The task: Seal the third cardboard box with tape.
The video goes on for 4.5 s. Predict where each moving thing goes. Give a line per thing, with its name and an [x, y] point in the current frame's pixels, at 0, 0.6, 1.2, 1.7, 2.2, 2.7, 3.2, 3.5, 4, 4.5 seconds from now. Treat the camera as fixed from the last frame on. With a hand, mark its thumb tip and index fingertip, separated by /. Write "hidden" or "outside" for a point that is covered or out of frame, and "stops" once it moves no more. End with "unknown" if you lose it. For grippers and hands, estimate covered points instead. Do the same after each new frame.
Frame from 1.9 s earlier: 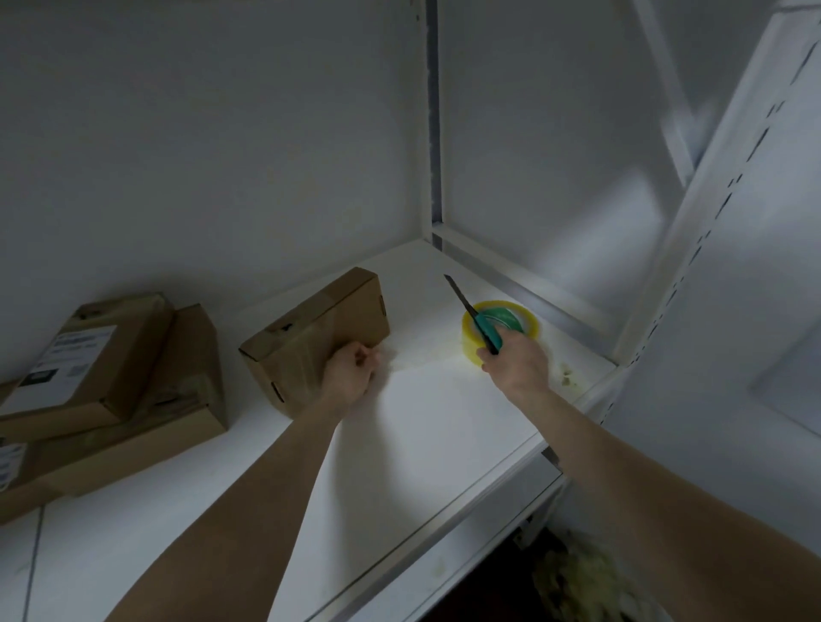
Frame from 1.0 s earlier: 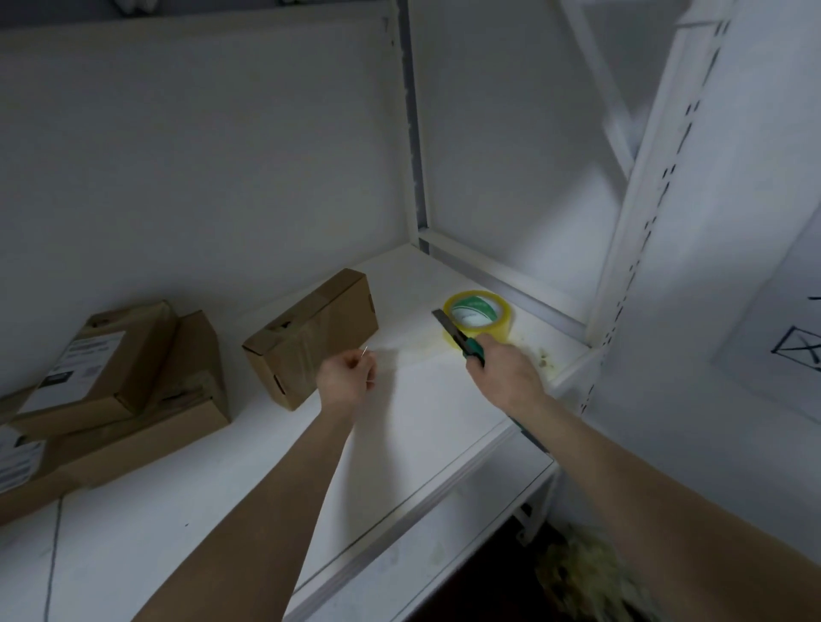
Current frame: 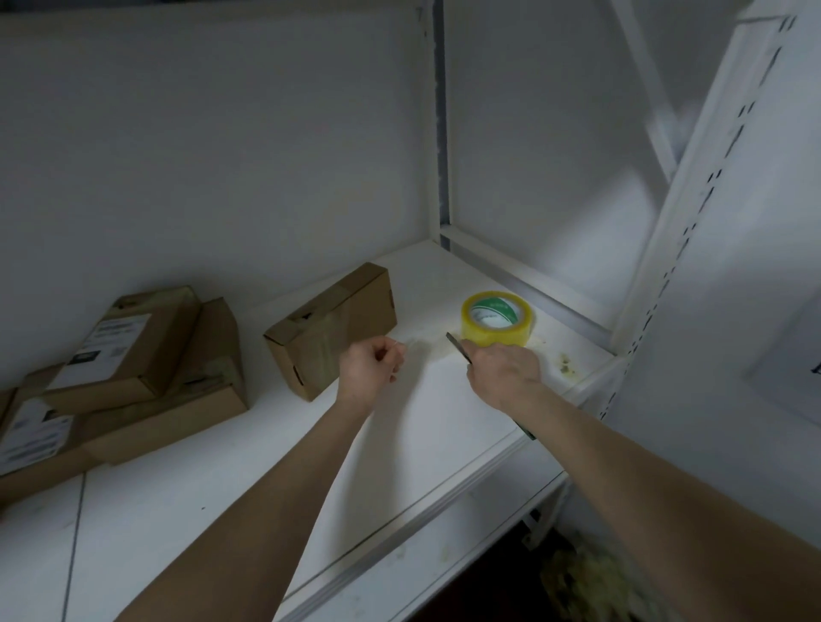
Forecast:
small cardboard box: [330, 328] [330, 328] [330, 328] [330, 328] [330, 328] [330, 328] [329, 329] [333, 340] [310, 357] [314, 354]
green utility knife: [489, 383] [492, 372] [503, 353] [509, 345] [487, 350] stops
left hand: [395, 346]/[402, 355] [377, 331]/[384, 338] [382, 320]/[389, 330] [391, 320]/[395, 329] [389, 314]/[394, 325] [316, 280]/[324, 289] [273, 292]/[283, 304] [290, 303]/[298, 312] [264, 318]/[275, 332] [265, 331]/[279, 345]
right hand: [476, 355]/[464, 330] [482, 347]/[473, 323] [486, 332]/[490, 319] [484, 345]/[502, 319] [456, 334]/[479, 305] [393, 286]/[396, 286] [345, 287]/[346, 290] [343, 274]/[349, 280] [336, 295]/[352, 301] [336, 306]/[349, 309]

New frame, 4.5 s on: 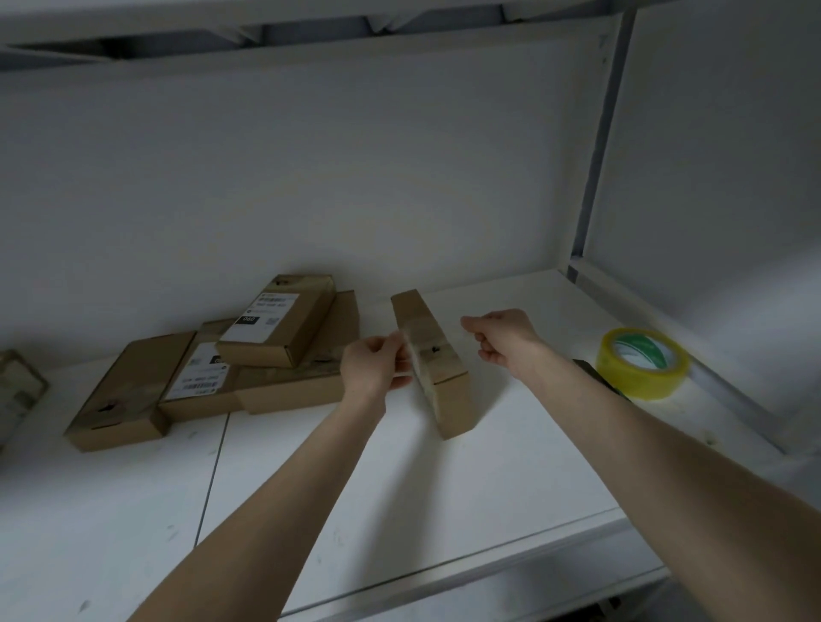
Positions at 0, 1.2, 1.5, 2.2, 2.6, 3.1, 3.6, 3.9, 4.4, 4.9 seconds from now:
small cardboard box: [432, 364] [432, 364] [440, 360] [444, 364] [443, 363] [442, 362] [444, 364] [446, 362] [450, 356] [459, 352]
green utility knife: [608, 386] [608, 386] [608, 386] [608, 386] [608, 386] [608, 386] [608, 386] [608, 386] [608, 386] [624, 399]
left hand: [396, 333]/[405, 348] [404, 347]/[390, 330] [450, 355]/[450, 344] [444, 347]/[427, 325] [452, 386]/[442, 337] [441, 373]/[438, 332] [450, 385]/[446, 333] [447, 394]/[442, 330] [451, 359]/[453, 330] [488, 316]/[479, 282]
right hand: [461, 322]/[474, 328] [472, 316]/[462, 328] [451, 346]/[432, 349] [458, 336]/[462, 341] [432, 408]/[440, 331] [436, 403]/[440, 329] [447, 400]/[445, 331] [449, 406]/[452, 329] [447, 382]/[460, 319] [593, 402]/[629, 378]

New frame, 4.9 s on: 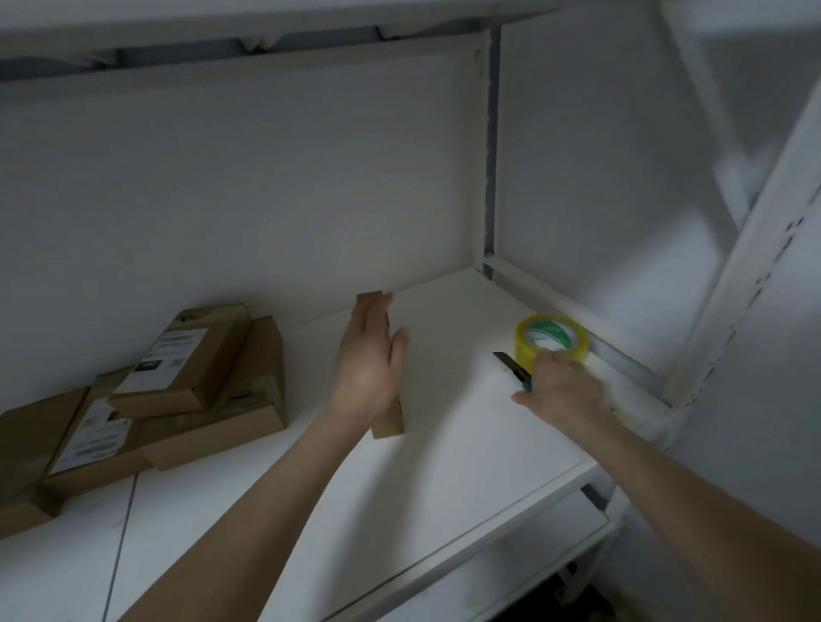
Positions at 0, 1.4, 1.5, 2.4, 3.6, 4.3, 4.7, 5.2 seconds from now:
yellowish packing tape roll: [552, 342] [496, 309] [483, 312] [436, 338] [461, 369] [442, 386] [421, 378] [422, 374]
green utility knife: [532, 385] [513, 400] [513, 400] [513, 400] [513, 400] [513, 400] [513, 400] [527, 398]
left hand: [397, 326]/[386, 293] [458, 280]/[462, 285] [443, 272]/[444, 277] [367, 276]/[368, 282] [321, 360]/[324, 366] [381, 331]/[387, 344] [381, 341]/[360, 334] [380, 336]/[359, 335]
right hand: [511, 391]/[540, 362] [488, 297]/[494, 309] [475, 278]/[480, 300] [415, 291]/[427, 306] [403, 337]/[434, 348] [391, 347]/[422, 358] [399, 331]/[403, 352] [507, 391]/[522, 385]

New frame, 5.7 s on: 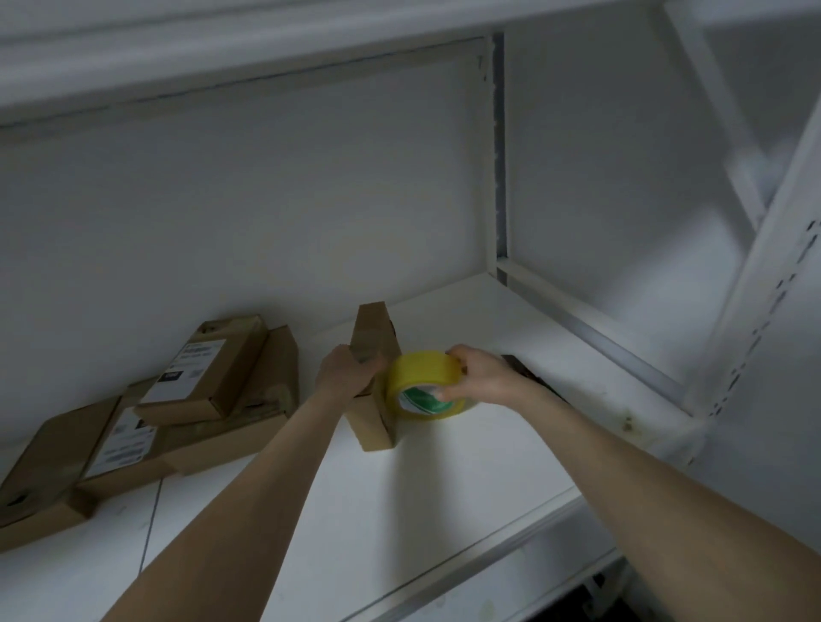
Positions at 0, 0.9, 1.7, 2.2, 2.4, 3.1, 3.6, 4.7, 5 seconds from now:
small cardboard box: [375, 377] [354, 345] [366, 365] [331, 356] [337, 359] [377, 351] [390, 395] [367, 349] [370, 352]
yellowish packing tape roll: [427, 386] [446, 359] [464, 396] [439, 380] [454, 370] [446, 393] [451, 416] [468, 377] [483, 388]
left hand: [386, 355]/[372, 368] [325, 336]/[336, 342] [337, 368]/[350, 375] [311, 338]/[332, 353] [312, 344]/[338, 356] [350, 354]/[388, 367] [417, 363]/[400, 351] [340, 328]/[352, 338] [336, 333]/[350, 340]
right hand: [429, 400]/[438, 362] [398, 329]/[424, 342] [400, 382]/[446, 384] [425, 344]/[430, 360] [426, 325]/[433, 343] [400, 338]/[430, 370] [388, 385]/[424, 383] [417, 334]/[450, 354] [423, 354]/[463, 372]

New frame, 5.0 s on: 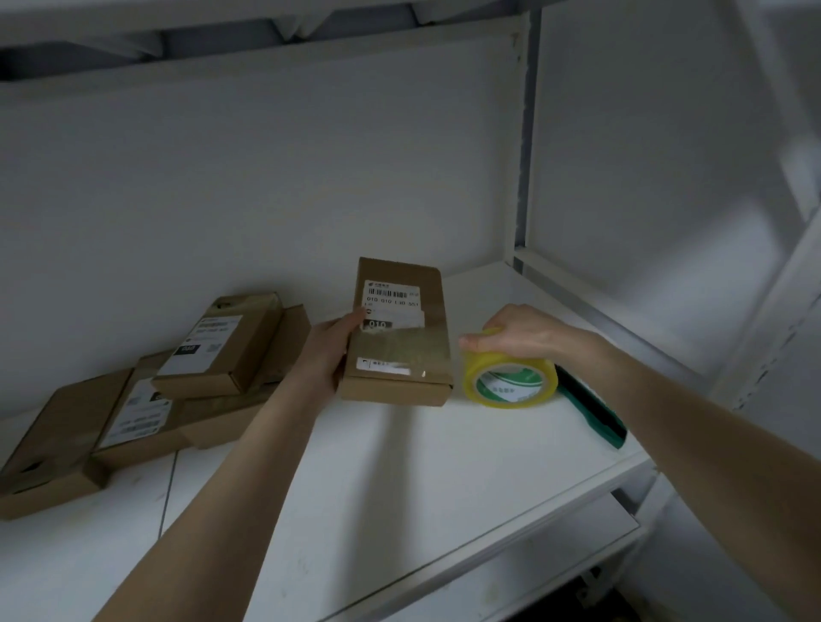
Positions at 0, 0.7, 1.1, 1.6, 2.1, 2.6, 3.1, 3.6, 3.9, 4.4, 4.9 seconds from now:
small cardboard box: [398, 332] [388, 340] [382, 321] [416, 322] [415, 377] [401, 351] [393, 334] [394, 349] [393, 373] stops
yellowish packing tape roll: [509, 373] [487, 372] [508, 364] [475, 371] [476, 397] [455, 354] [493, 356] [502, 383] [499, 389] [494, 389] [496, 382]
left hand: [364, 312]/[377, 319] [379, 338]/[389, 346] [374, 319]/[379, 316] [391, 320]/[422, 337] [440, 341]/[425, 364] [400, 318]/[397, 346] [364, 310]/[371, 328] [359, 333]/[373, 345] [362, 357]/[375, 371] [475, 414]/[431, 364] [453, 398]/[437, 352]
right hand: [452, 336]/[491, 356] [453, 328]/[467, 351] [467, 315]/[494, 334] [442, 303]/[463, 340] [420, 360]/[454, 359] [440, 328]/[449, 341] [449, 309]/[476, 331] [439, 343]/[482, 358] [433, 360]/[477, 355] [449, 354]/[470, 354] [458, 345]/[489, 361]

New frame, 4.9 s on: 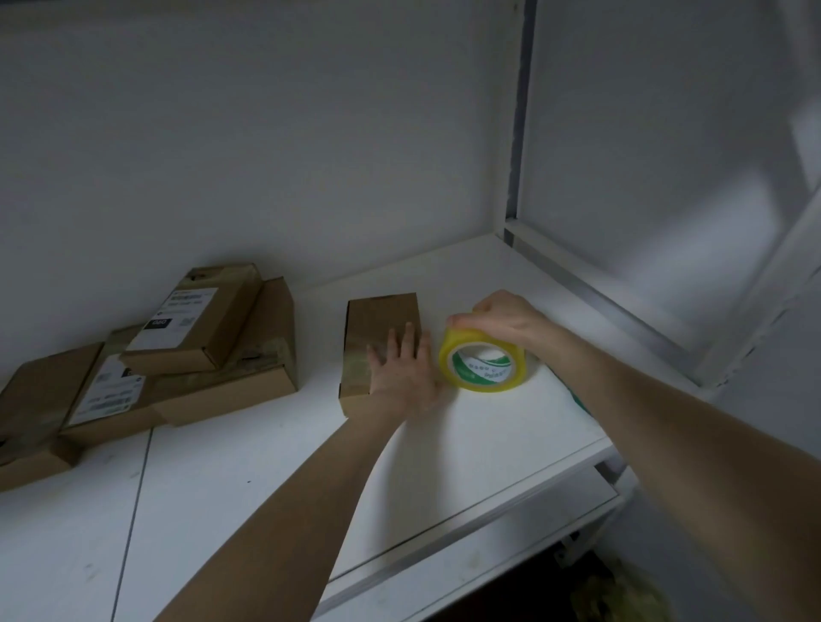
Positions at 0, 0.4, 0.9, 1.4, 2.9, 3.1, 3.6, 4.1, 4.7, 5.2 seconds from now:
yellowish packing tape roll: [482, 358] [487, 351] [481, 348] [480, 345] [488, 352] [491, 354] [502, 357] [498, 357] [505, 358] [516, 365]
green utility knife: [573, 398] [573, 398] [573, 398] [577, 374] [399, 343] [399, 342] [398, 346] [427, 390] [436, 390] [448, 393]
left hand: [438, 374]/[422, 327] [422, 373]/[412, 324] [412, 372]/[405, 323] [426, 348]/[424, 313] [404, 364]/[394, 345] [403, 364]/[393, 345] [404, 339]/[394, 349] [422, 378]/[422, 389] [425, 378]/[429, 391] [427, 375]/[436, 392]
right hand: [444, 320]/[475, 337] [440, 319]/[468, 324] [468, 288]/[484, 313] [552, 372]/[570, 366] [442, 335]/[459, 326] [448, 339]/[463, 326] [457, 333]/[473, 328] [460, 332]/[468, 325] [469, 329]/[480, 326] [471, 335]/[478, 332]

